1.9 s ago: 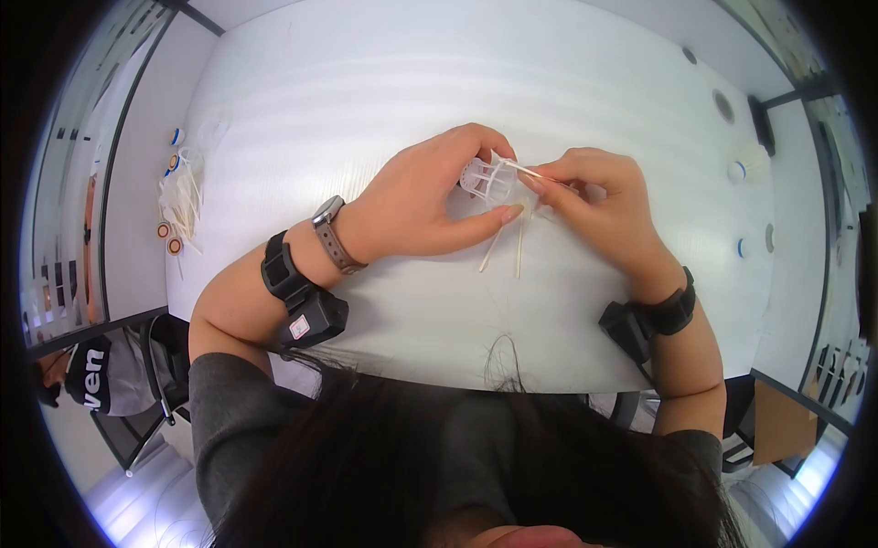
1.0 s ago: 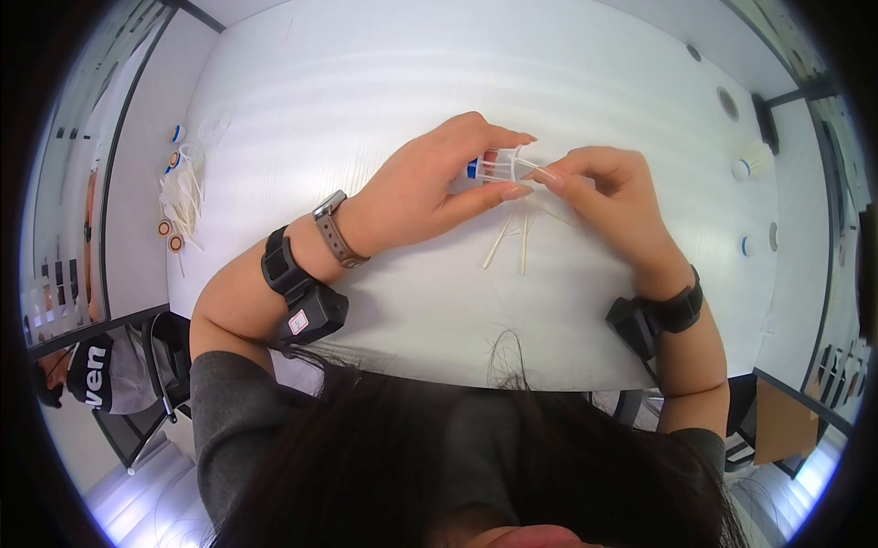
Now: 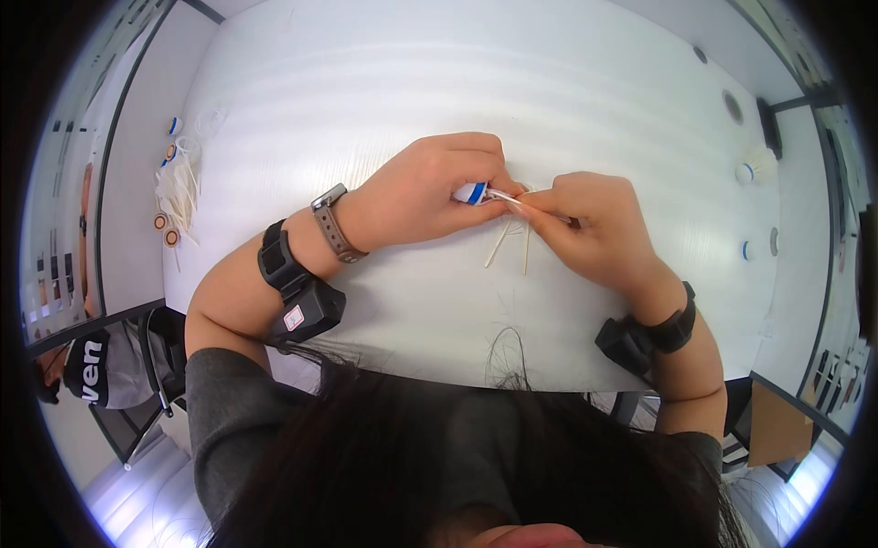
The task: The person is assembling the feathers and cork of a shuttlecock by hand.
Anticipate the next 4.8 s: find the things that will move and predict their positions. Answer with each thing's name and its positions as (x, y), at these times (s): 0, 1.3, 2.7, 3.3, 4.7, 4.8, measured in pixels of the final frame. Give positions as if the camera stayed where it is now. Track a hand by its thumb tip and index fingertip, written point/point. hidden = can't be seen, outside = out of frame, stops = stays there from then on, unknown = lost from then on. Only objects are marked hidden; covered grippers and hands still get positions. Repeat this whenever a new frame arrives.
shuttlecock cork with blue band and white plastic frame: (483, 193) (484, 157) (486, 148) (482, 152) (485, 171) (485, 172)
white feather: (521, 204) (546, 169) (549, 162) (537, 169) (526, 189) (525, 188)
left hand: (501, 210)/(513, 193) (511, 183)/(520, 156) (491, 156)/(504, 127) (490, 170)/(508, 151) (484, 190)/(501, 174) (482, 192)/(500, 176)
right hand: (524, 211)/(527, 209) (556, 176)/(554, 161) (547, 172)/(546, 163) (542, 179)/(540, 167) (539, 198)/(542, 195) (537, 198)/(539, 195)

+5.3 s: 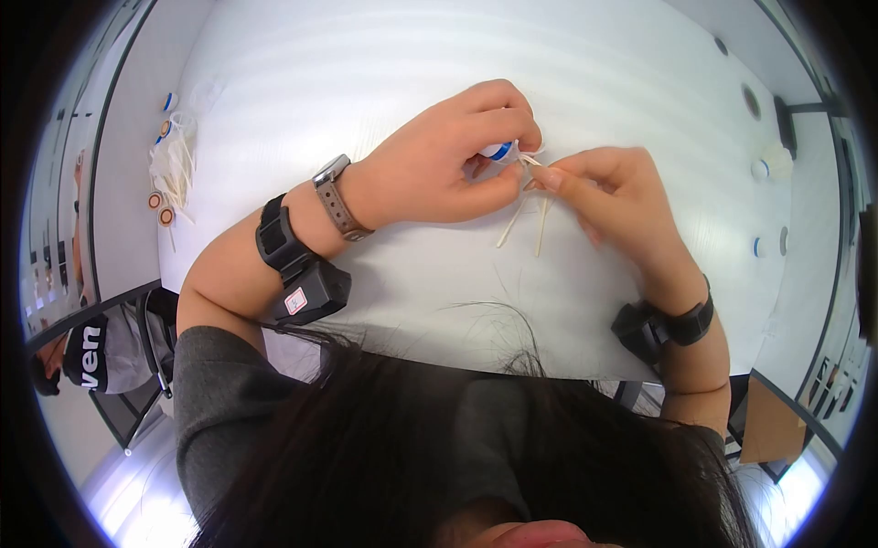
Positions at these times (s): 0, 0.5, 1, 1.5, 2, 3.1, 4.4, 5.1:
white feather: (539, 166) (539, 174) (538, 169) (541, 171) (547, 169) (571, 176) (561, 167) (552, 175)
left hand: (503, 171)/(520, 156) (503, 174)/(520, 159) (513, 180)/(522, 162) (516, 182)/(523, 165) (494, 172)/(517, 153) (533, 195)/(560, 143) (510, 183)/(535, 156) (495, 164)/(510, 169)
right hand: (543, 174)/(539, 189) (556, 187)/(562, 192) (537, 180)/(534, 189) (536, 178)/(530, 190) (551, 177)/(545, 196) (579, 184)/(563, 200) (571, 172)/(556, 194) (558, 185)/(551, 197)

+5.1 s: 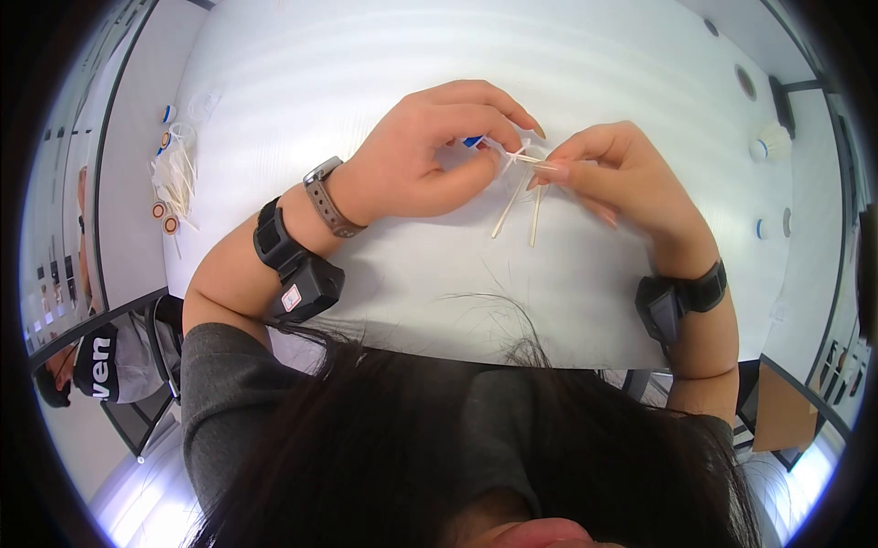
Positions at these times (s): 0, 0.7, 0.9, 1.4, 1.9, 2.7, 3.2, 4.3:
shuttlecock cork with blue band and white plastic frame: (483, 144) (479, 162) (479, 161) (484, 172) (500, 164) (479, 159) stops
white feather: (539, 162) (527, 172) (526, 169) (517, 171) stops
left hand: (481, 154)/(497, 158) (483, 173)/(496, 169) (483, 173)/(501, 166) (483, 180)/(498, 171) (470, 162)/(491, 169) (482, 166)/(485, 166) (475, 167)/(478, 166) (487, 166)/(487, 166)
right hand: (545, 170)/(540, 184) (535, 179)/(539, 194) (530, 180)/(536, 195) (522, 177)/(527, 195) (525, 178)/(536, 195) (522, 179)/(526, 194) stops

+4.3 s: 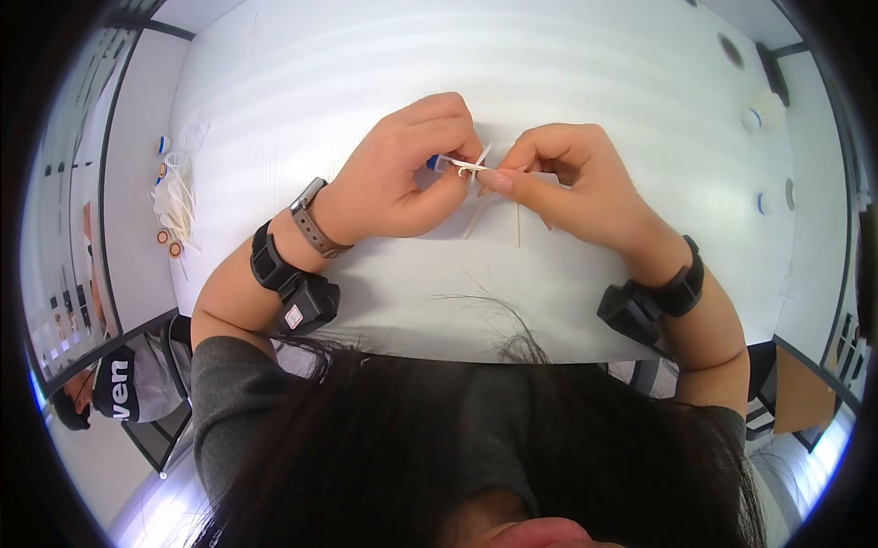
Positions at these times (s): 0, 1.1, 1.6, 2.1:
shuttlecock cork with blue band and white plastic frame: (446, 164) (440, 134) (433, 127) (447, 135)
white feather: (487, 170) (517, 156) (518, 147) (533, 135)
left hand: (458, 169)/(458, 169) (474, 167)/(482, 130) (477, 153)/(475, 129) (481, 163)/(480, 146)
right hand: (491, 183)/(502, 197) (511, 164)/(516, 163) (517, 157)/(516, 158) (535, 125)/(516, 133)

